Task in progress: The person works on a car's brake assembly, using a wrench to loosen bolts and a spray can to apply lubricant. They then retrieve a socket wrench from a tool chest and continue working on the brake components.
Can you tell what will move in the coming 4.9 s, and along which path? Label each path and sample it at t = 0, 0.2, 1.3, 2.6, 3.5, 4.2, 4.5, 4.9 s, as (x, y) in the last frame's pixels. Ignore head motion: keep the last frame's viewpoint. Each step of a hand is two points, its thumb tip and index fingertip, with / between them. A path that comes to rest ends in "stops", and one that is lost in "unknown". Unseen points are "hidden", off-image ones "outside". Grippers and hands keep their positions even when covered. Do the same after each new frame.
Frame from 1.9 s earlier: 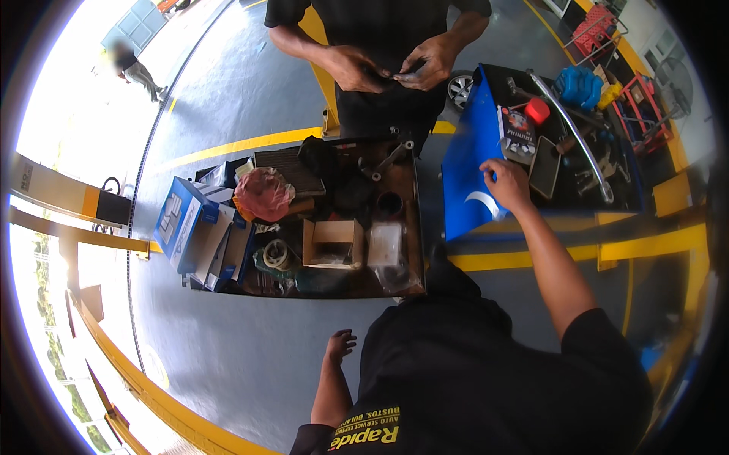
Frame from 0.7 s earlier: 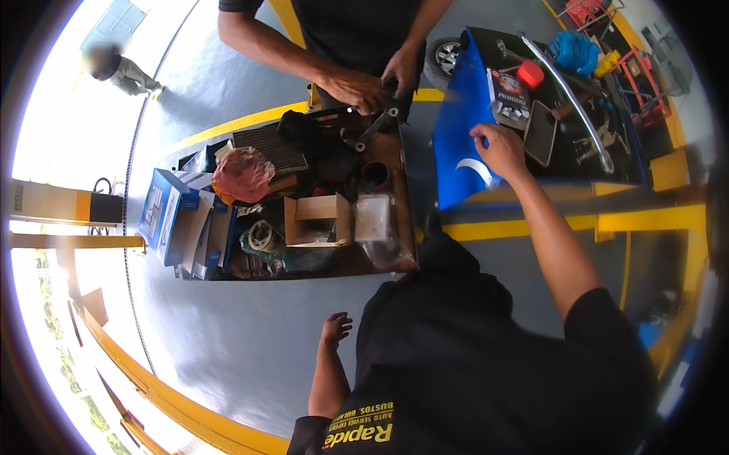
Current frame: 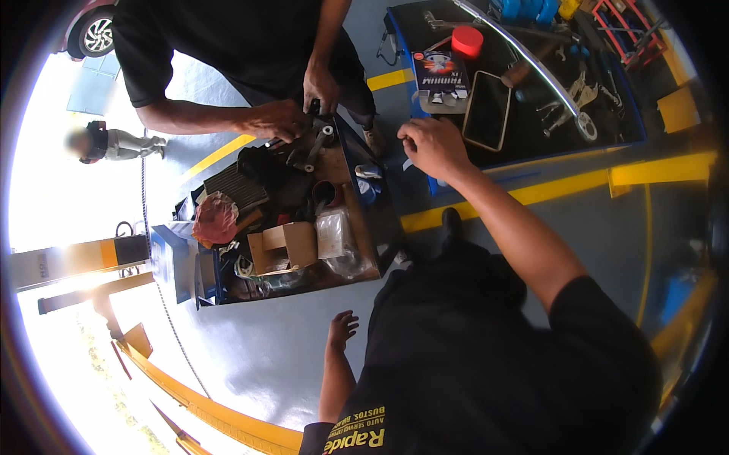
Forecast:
left hand: (349, 316)/(351, 312) (360, 308)/(361, 303) (400, 321)/(401, 316) (342, 320)/(345, 315) (348, 313)/(352, 309) stops

